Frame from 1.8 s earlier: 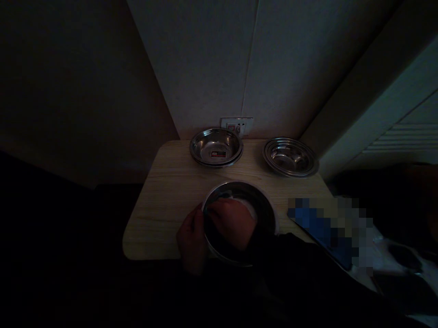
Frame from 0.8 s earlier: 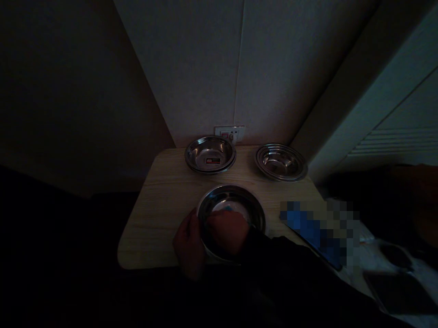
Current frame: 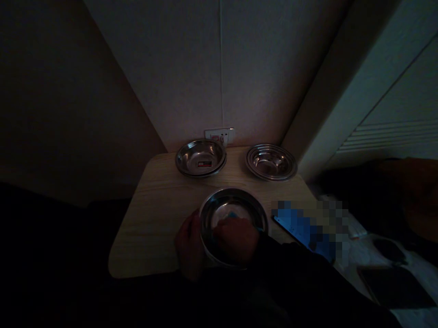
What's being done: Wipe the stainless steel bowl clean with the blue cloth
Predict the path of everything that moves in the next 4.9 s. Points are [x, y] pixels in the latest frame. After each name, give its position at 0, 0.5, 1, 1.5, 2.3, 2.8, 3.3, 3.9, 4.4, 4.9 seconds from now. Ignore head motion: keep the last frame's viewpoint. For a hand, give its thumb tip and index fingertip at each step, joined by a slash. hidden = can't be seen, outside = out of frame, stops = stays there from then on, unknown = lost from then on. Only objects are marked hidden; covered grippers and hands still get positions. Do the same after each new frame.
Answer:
large stainless steel bowl: [234, 228] [233, 226] [232, 226] [233, 227] [234, 228] [236, 224] [238, 224] [238, 221] [231, 216] [229, 210]
blue cloth: [229, 222] [248, 203] [241, 211] [237, 208] [233, 219] [243, 203] [246, 210] [244, 202] [231, 200] [226, 206]
left hand: [197, 216]/[201, 211] [194, 217]/[198, 213] [197, 217]/[201, 211] [198, 218]/[202, 211] [199, 217]/[202, 210] [202, 214]/[205, 207] [203, 214]/[205, 207] [204, 214]/[206, 206] [199, 213]/[200, 205] [193, 218]/[186, 212]
right hand: [218, 238]/[218, 241] [249, 198]/[243, 191] [224, 222]/[223, 224] [212, 217]/[216, 221] [219, 236]/[222, 238] [222, 207]/[221, 210] [225, 224]/[226, 226] [222, 206]/[224, 208] [218, 210]/[218, 211] [238, 214]/[231, 205]

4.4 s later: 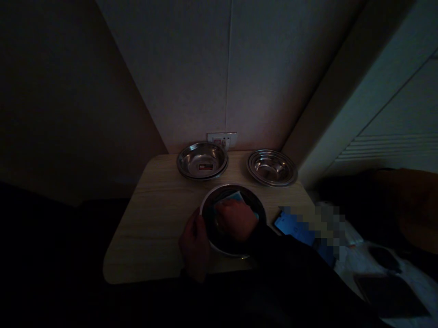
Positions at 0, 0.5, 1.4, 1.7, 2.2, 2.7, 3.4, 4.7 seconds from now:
dark phone with photo lock screen: [391, 296] [391, 296] [391, 296] [391, 296] [391, 296] [387, 290] [385, 263] [290, 247]
left hand: [200, 217]/[201, 209] [195, 222]/[187, 216] [317, 257]/[317, 254] [357, 268]/[352, 263] [412, 298]/[406, 293] [403, 304]/[395, 295] [352, 253]/[340, 245] [274, 239]/[270, 229]
right hand: [219, 214]/[219, 215] [241, 219]/[234, 210] [343, 257]/[331, 252] [373, 275]/[363, 273] [399, 311]/[394, 314] [388, 294]/[398, 305] [406, 270]/[391, 252] [295, 256]/[295, 225]

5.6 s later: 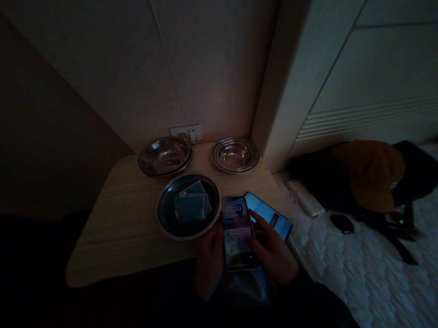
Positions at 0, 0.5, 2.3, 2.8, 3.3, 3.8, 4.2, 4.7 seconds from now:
phone with timer screen: [268, 216] [264, 217] [264, 211] [258, 211] [252, 212] [233, 220] [229, 220] [222, 222]
dark phone with photo lock screen: [239, 232] [234, 238] [246, 202] [243, 200] [260, 198] [260, 214] stops
left hand: [224, 227]/[228, 223] [217, 233]/[218, 227] [248, 211]/[256, 214] [248, 212]/[257, 214] [246, 215]/[253, 209] [227, 226]/[234, 216] [197, 243]/[203, 247] [168, 233]/[173, 235]
right hand: [248, 236]/[246, 211] [272, 230]/[273, 206] [264, 225]/[273, 208] [261, 226]/[265, 206] [253, 225]/[263, 208] [234, 231]/[244, 211] [231, 230]/[242, 210] [224, 233]/[235, 214]

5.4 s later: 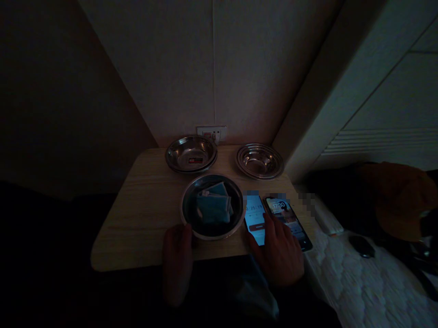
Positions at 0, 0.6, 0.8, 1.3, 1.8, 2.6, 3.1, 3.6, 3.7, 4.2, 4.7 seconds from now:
large stainless steel bowl: [213, 207] [213, 207] [210, 209] [210, 214] [209, 216] [210, 219] [210, 221] stops
blue cloth: [214, 204] [214, 204] [210, 206] [208, 205] [217, 209] [204, 212] [202, 214] [204, 211] [204, 212] [203, 212] [199, 218]
phone with timer screen: [256, 220] [248, 217] stops
left hand: [188, 223]/[188, 229] [183, 221]/[182, 219] [187, 215]/[188, 209] [183, 223]/[183, 213] [180, 225]/[180, 213] [180, 230]/[179, 214] [174, 224]/[179, 218] [176, 219]/[183, 213] [175, 217]/[183, 211] [176, 216]/[185, 211] [178, 219]/[184, 218]
right hand: [253, 230]/[264, 214] [230, 230]/[228, 213] [220, 228]/[218, 209] [206, 223]/[199, 212] [225, 207]/[222, 203] [205, 232]/[198, 218] [199, 225]/[193, 220] [201, 220]/[201, 214] [199, 223]/[198, 213] [195, 219]/[191, 215] [186, 223]/[182, 223]

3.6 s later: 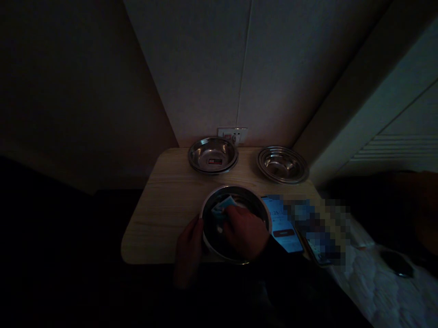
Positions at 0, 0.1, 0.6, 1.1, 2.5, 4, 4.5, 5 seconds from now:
blue cloth: [224, 212] [224, 213] [223, 213] [219, 219] [216, 218] [235, 194] [222, 201] [274, 212]
left hand: [201, 218]/[205, 212] [201, 216]/[205, 211] [202, 216]/[208, 211] [202, 219]/[207, 217] [199, 219]/[206, 218] [204, 223]/[210, 222] [202, 223]/[209, 220] [198, 219]/[205, 219]
right hand: [227, 221]/[225, 215] [225, 223]/[221, 213] [220, 220]/[215, 215] [211, 223]/[205, 222] [205, 227]/[198, 217] [226, 199]/[220, 188] [215, 208]/[206, 197] [282, 202]/[273, 187]

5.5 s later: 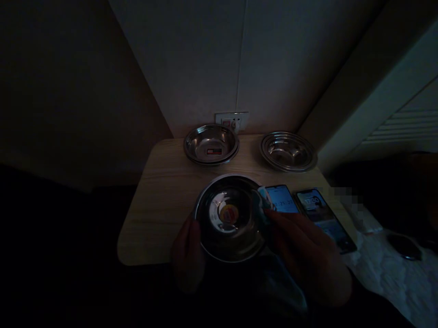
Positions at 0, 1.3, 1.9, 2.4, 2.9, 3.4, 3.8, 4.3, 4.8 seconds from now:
blue cloth: [264, 211] [225, 212] [226, 213] [221, 209] [226, 211] [229, 201] [232, 195] [228, 198] [226, 206]
right hand: [276, 231]/[263, 212] [213, 229]/[212, 228] [217, 232]/[214, 232] [216, 227]/[213, 225] [215, 225]/[213, 224] [217, 212]/[213, 210] [219, 210]/[214, 206] [216, 213]/[211, 209] [216, 215]/[213, 214]

